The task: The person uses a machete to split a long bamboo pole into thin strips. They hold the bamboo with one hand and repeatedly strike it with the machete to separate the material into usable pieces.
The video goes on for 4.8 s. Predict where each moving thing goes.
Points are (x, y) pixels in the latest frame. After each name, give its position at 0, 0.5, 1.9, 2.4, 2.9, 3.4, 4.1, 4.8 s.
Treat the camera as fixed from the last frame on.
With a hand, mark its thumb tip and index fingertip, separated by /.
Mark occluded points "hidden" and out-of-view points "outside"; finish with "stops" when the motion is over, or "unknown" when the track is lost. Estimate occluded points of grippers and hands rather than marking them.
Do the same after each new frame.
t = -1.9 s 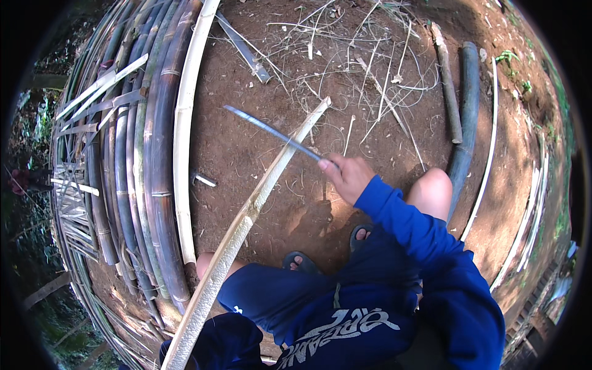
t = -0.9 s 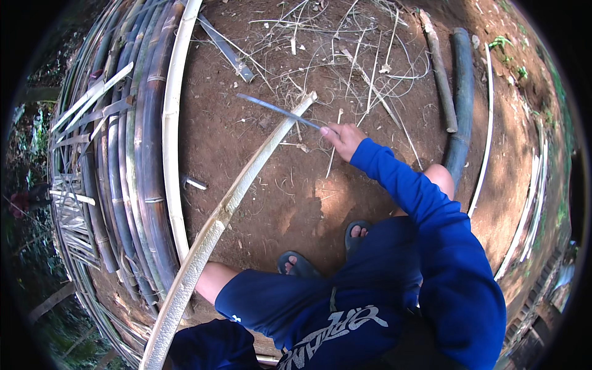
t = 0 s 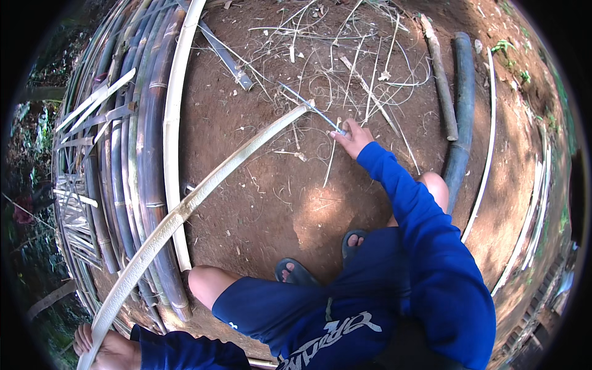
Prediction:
machete with orange handle: (319, 113) (330, 111) (322, 112) (314, 113) (289, 127) (293, 125) (266, 172) (248, 225)
long split bamboo strip: (183, 210) (179, 212) (186, 222) (189, 227) (192, 235) (192, 228) (190, 220) (232, 248)
left hand: outside/(86, 352) (105, 330)/(106, 308) (121, 315)/(125, 293) (126, 313)/(131, 297) (132, 320)/(134, 298) (119, 345)/(122, 322) outside/(94, 346) outside
right hand: (334, 131)/(343, 129) (342, 123)/(339, 126) (328, 126)/(325, 132) (320, 131)/(318, 136) (308, 134)/(307, 142) (302, 143)/(299, 150) (275, 201)/(280, 200) (297, 272)/(299, 255)

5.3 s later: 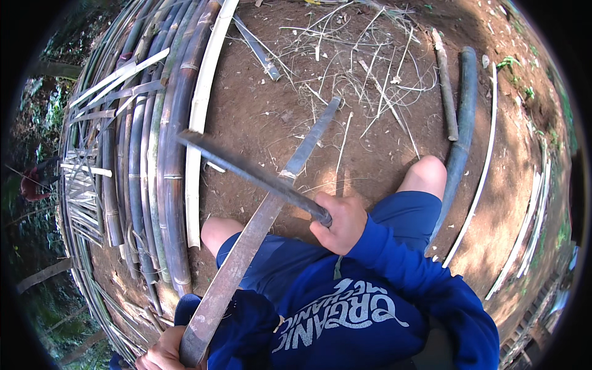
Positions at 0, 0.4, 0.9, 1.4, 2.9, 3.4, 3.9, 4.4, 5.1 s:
machete with orange handle: (268, 182) (279, 167) (312, 124) (323, 120) (323, 119) (347, 111) (336, 118) (349, 113) (347, 118)
long split bamboo strip: (280, 190) (284, 183) (284, 172) (270, 178) (249, 190) (235, 182) (222, 190) (214, 187) (215, 188)
left hand: outside outside outside outside outside/(145, 363) (106, 335)/(122, 339) (105, 328)/(110, 326) (94, 324)/(103, 308) (106, 315)/(106, 284)
right hand: (316, 222)/(320, 208) (322, 203)/(324, 194) (326, 169)/(328, 162) (336, 155)/(338, 151) (345, 150)/(347, 147) (352, 141)/(356, 141) (350, 142)/(355, 142) (357, 140)/(361, 139) (357, 144)/(363, 144)

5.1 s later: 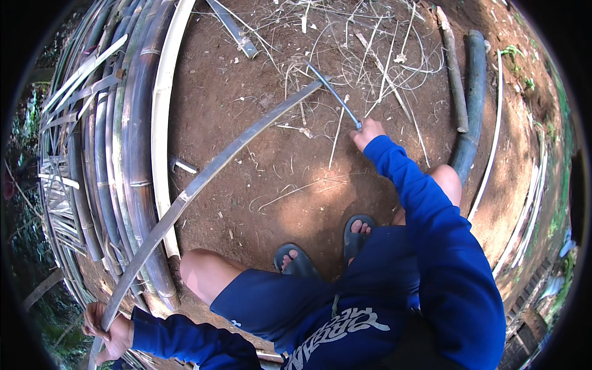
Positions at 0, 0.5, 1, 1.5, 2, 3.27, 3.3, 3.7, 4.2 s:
machete with orange handle: (340, 101) (334, 102) (278, 138) (305, 101) (244, 170) (280, 123) (268, 131) (265, 132) (328, 78)
long split bamboo strip: (184, 198) (202, 202) (213, 211) (226, 223) (228, 223) (227, 219) (226, 222) (214, 228) (208, 223)
left hand: (97, 362)/(88, 334) outside/(105, 366) outside outside outside outside outside outside outside
right hand: (353, 133)/(360, 132) (344, 134)/(352, 136) (310, 163)/(326, 167) (331, 129)/(345, 139) (294, 187)/(316, 181) (311, 145)/(326, 155) (306, 153)/(321, 159) (307, 139)/(324, 147) (345, 94)/(352, 107)

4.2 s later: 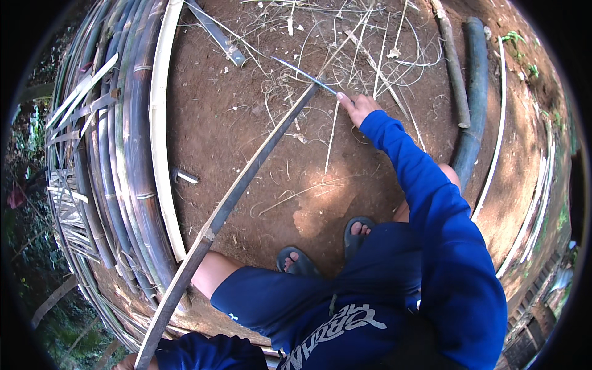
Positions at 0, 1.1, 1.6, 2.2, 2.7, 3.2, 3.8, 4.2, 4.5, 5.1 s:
machete with orange handle: (316, 81) (338, 79) (340, 77) (337, 80) (329, 80) (327, 81) (333, 82) (330, 80) (326, 78) (325, 77)
long split bamboo strip: (207, 235) (183, 218) (179, 213) (184, 215) (182, 218) (181, 220) stops
left hand: outside outside/(110, 349) (113, 337)/(114, 315) (119, 324)/(122, 304) (119, 329)/(119, 306) (111, 327)/(116, 313) (108, 330)/(112, 322) (106, 332)/(111, 322) (107, 333)/(113, 324) (104, 335)/(109, 329)
right hand: (333, 97)/(344, 109) (346, 97)/(354, 100) (351, 92)/(349, 97) (342, 92)/(339, 98) (332, 94)/(330, 101) (337, 91)/(336, 98) (337, 95)/(335, 103) (337, 93)/(335, 100) (333, 92)/(330, 101) (330, 89)/(330, 100)

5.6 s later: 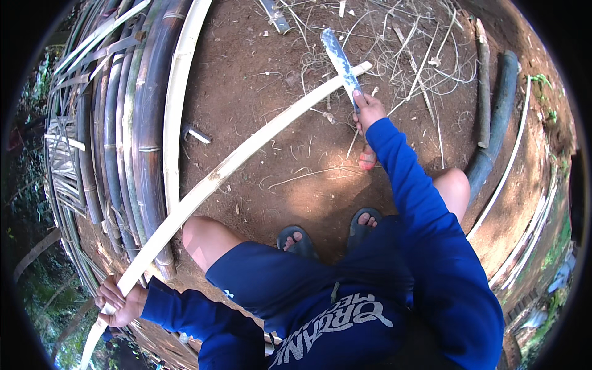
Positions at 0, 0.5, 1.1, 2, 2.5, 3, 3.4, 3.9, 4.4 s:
machete with orange handle: (347, 74) (287, 123) (273, 145) (328, 91) (340, 85) (365, 72) (253, 202) (271, 191) (280, 202)
long split bamboo strip: (215, 178) (209, 192) (237, 194) (259, 195) (257, 194) (255, 190) (252, 223) (275, 235) (288, 247)
left hand: (98, 316)/(103, 305) (109, 332)/(111, 317) outside/(128, 358) outside outside outside outside outside outside
right hand: (351, 93)/(346, 102) (311, 143)/(310, 154) (317, 177)/(322, 162) (353, 129)/(356, 117) (365, 109)/(365, 98) (378, 103)/(381, 95) (309, 233)/(314, 217) (327, 229)/(333, 215) (331, 253)/(337, 236)

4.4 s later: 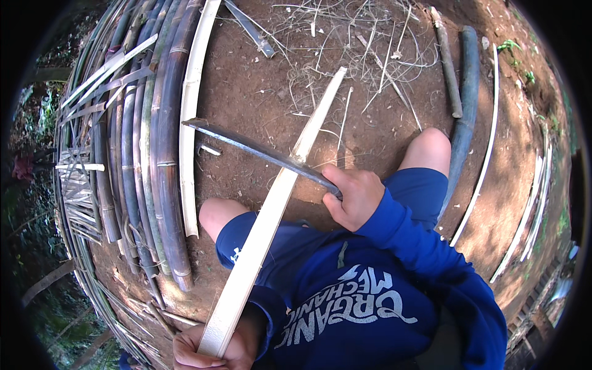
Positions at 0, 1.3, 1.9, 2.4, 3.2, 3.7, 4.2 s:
machete with orange handle: (280, 161) (319, 111) (331, 90) (323, 99) (343, 78) (338, 78) (313, 96)
long split bamboo strip: (287, 179) (288, 164) (272, 166) (269, 169) (267, 173) stops
left hand: outside outside outside/(165, 357) outside/(165, 364) outside/(157, 361) stops
right hand: (326, 200)/(328, 183) (351, 136)/(350, 127) (353, 111)/(355, 106) (350, 116)/(350, 107) (349, 92)/(350, 99) (347, 92)/(346, 101) (335, 105)/(333, 114)

